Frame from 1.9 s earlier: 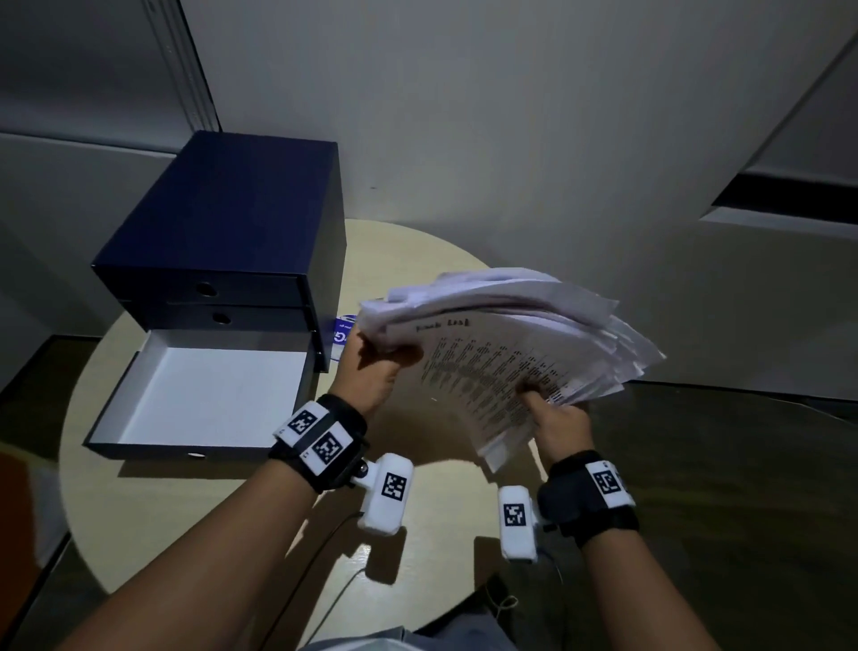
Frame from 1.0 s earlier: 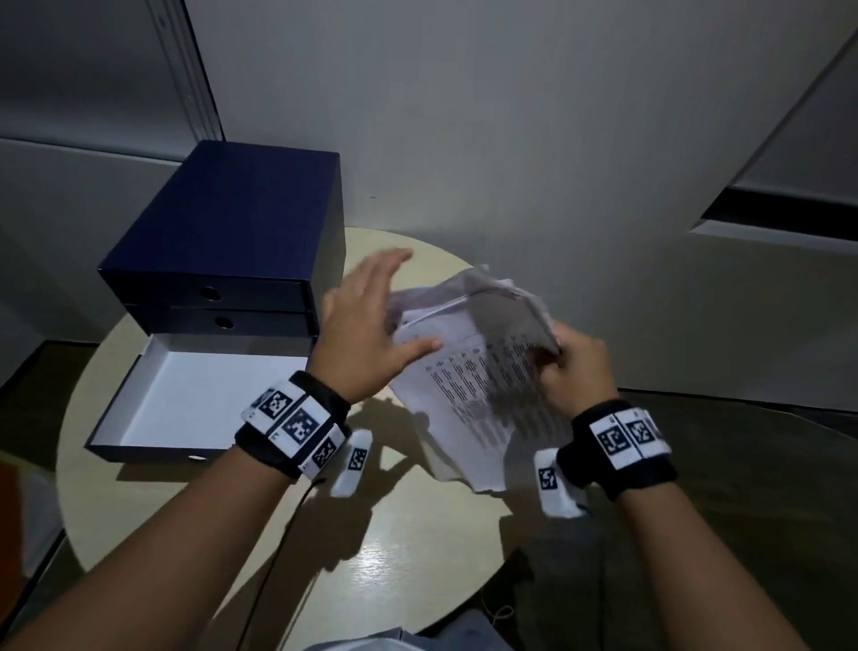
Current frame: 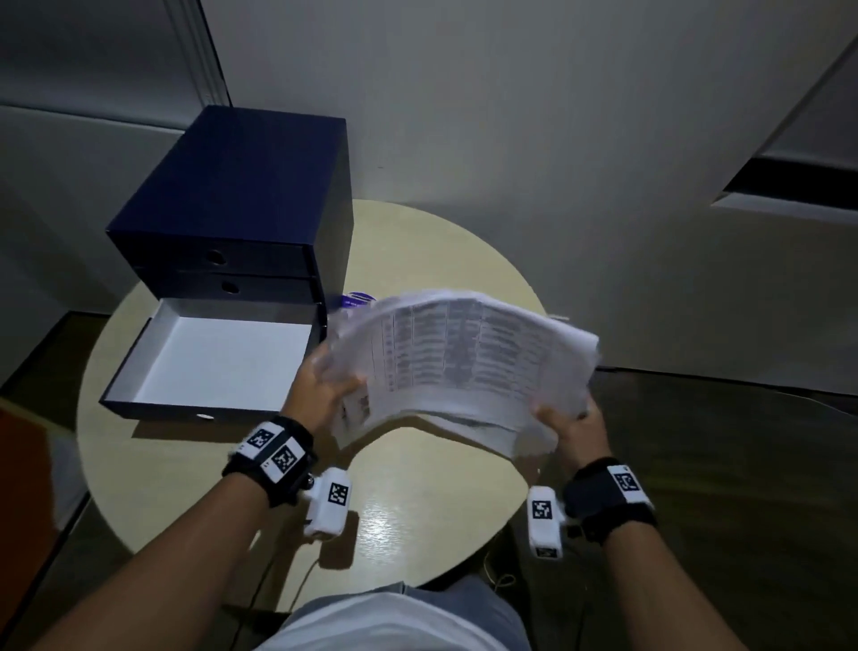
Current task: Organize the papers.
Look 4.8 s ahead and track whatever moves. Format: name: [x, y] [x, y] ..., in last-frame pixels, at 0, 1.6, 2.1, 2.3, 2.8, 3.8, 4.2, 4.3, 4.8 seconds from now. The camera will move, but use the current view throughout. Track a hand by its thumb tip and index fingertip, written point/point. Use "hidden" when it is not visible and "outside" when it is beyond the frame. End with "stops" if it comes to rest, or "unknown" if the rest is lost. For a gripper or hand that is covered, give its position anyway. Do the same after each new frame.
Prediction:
stack of printed white papers: [460, 362] [439, 380] [441, 370] [438, 364] [440, 371] [441, 386] [432, 380] [440, 379] [448, 362]
left hand: [360, 382]/[357, 343] [343, 393]/[348, 359] [363, 376]/[352, 336] [357, 326]/[355, 321] [345, 324]/[353, 324] [357, 338]/[351, 312] [352, 335]/[353, 314] [349, 344]/[358, 319] [343, 355]/[348, 327]
right hand: [534, 410]/[549, 380] [534, 416]/[539, 388] [524, 392]/[552, 365] [536, 357]/[553, 351] [544, 358]/[547, 356] [563, 391]/[543, 381] [515, 444]/[528, 390] [500, 450]/[525, 391] [540, 405]/[547, 382]

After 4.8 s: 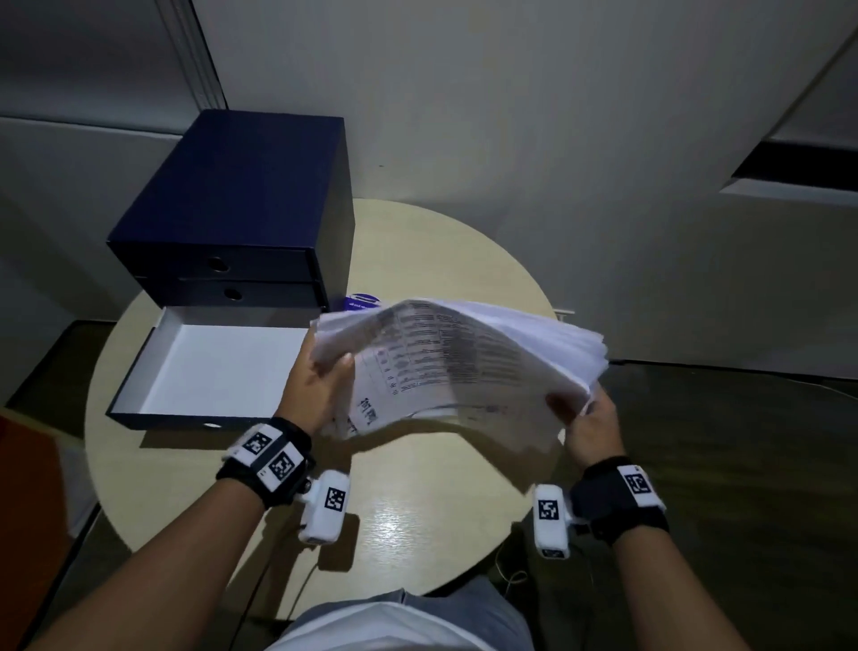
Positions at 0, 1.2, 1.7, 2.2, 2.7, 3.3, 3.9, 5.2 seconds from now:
stack of printed white papers: [456, 362] [451, 387] [450, 381] [452, 384] [455, 400] [450, 400] [450, 394] [445, 379]
left hand: [349, 359]/[354, 330] [371, 382]/[356, 357] [353, 330]/[359, 337] [364, 371]/[359, 350] [348, 399]/[352, 378] [359, 400]/[355, 373] [359, 354]/[352, 348] [359, 364]/[370, 337]
right hand: [551, 404]/[557, 379] [535, 422]/[555, 390] [552, 372]/[553, 376] [536, 421]/[550, 390] [550, 417]/[553, 391] [539, 416]/[547, 400] [542, 404]/[554, 375] [519, 376]/[538, 322]

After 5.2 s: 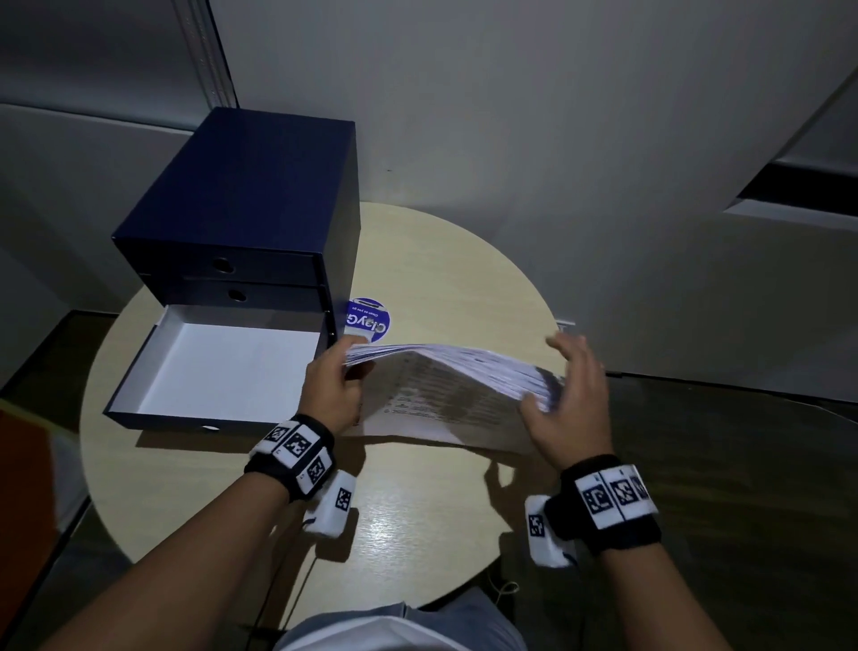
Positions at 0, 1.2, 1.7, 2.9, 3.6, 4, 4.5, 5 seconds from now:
stack of printed white papers: [449, 392] [450, 371] [449, 358] [453, 317] [440, 343] [442, 348] [443, 359] [442, 366]
left hand: [362, 373]/[375, 346] [396, 336]/[370, 302] [377, 274]/[394, 284] [385, 314]/[372, 277] [370, 275]/[378, 270] [384, 334]/[351, 279] [384, 353]/[367, 312] [389, 354]/[397, 317]
right hand: [524, 392]/[545, 339] [505, 365]/[546, 327] [534, 307]/[525, 314] [511, 335]/[531, 295] [520, 294]/[517, 299] [502, 333]/[539, 301] [497, 370]/[524, 333] [447, 328]/[437, 268]

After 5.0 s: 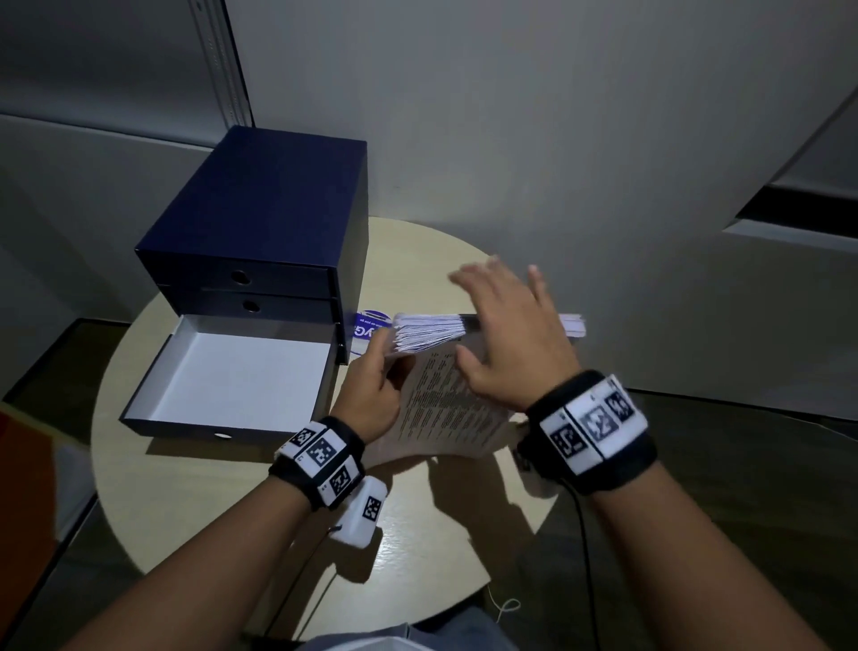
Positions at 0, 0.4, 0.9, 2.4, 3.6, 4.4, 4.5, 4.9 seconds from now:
stack of printed white papers: [453, 378] [477, 404] [460, 394] [453, 410] [453, 389] [464, 381] [463, 373] [463, 363]
left hand: [402, 366]/[410, 330] [376, 401]/[375, 385] [365, 375]/[352, 351] [363, 384]/[358, 365] [406, 356]/[389, 322] [415, 317]/[402, 304] [406, 289]/[400, 287] [408, 285]/[402, 277]
right hand: [461, 342]/[451, 284] [570, 349]/[569, 342] [546, 424]/[555, 405] [545, 436]/[554, 412] [496, 393]/[520, 360] [519, 344]/[544, 331] [540, 315]/[544, 318] [538, 312]/[545, 311]

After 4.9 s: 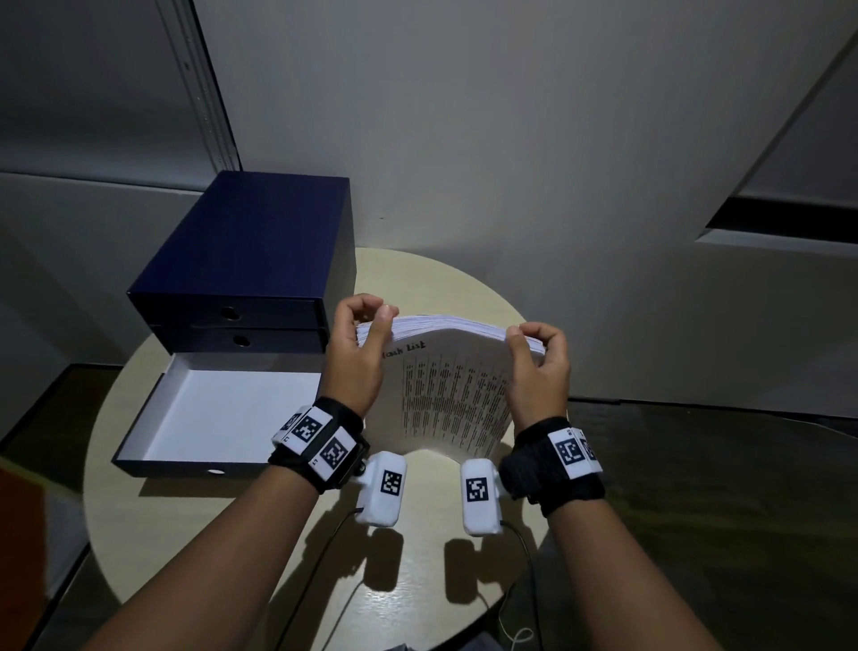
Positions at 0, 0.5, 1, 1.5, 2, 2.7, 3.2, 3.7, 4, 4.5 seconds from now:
stack of printed white papers: [445, 383] [444, 394] [449, 392] [441, 397] [444, 388] [443, 387] [444, 386] [445, 379] [435, 400] [442, 347]
left hand: [388, 311]/[382, 304] [388, 370]/[379, 343] [385, 385]/[372, 345] [382, 388]/[382, 355] [386, 351]/[386, 335] [377, 307]/[382, 318] [380, 309]/[384, 315] [382, 356]/[378, 337] [385, 385]/[360, 356] [353, 414]/[351, 386]
right hand: [513, 329]/[520, 327] [507, 380]/[517, 358] [358, 389]/[374, 306] [442, 391]/[457, 323] [505, 364]/[516, 340] [524, 324]/[519, 339] [525, 326]/[523, 331] [503, 375]/[514, 349] [489, 411]/[496, 388] [503, 328]/[506, 311]

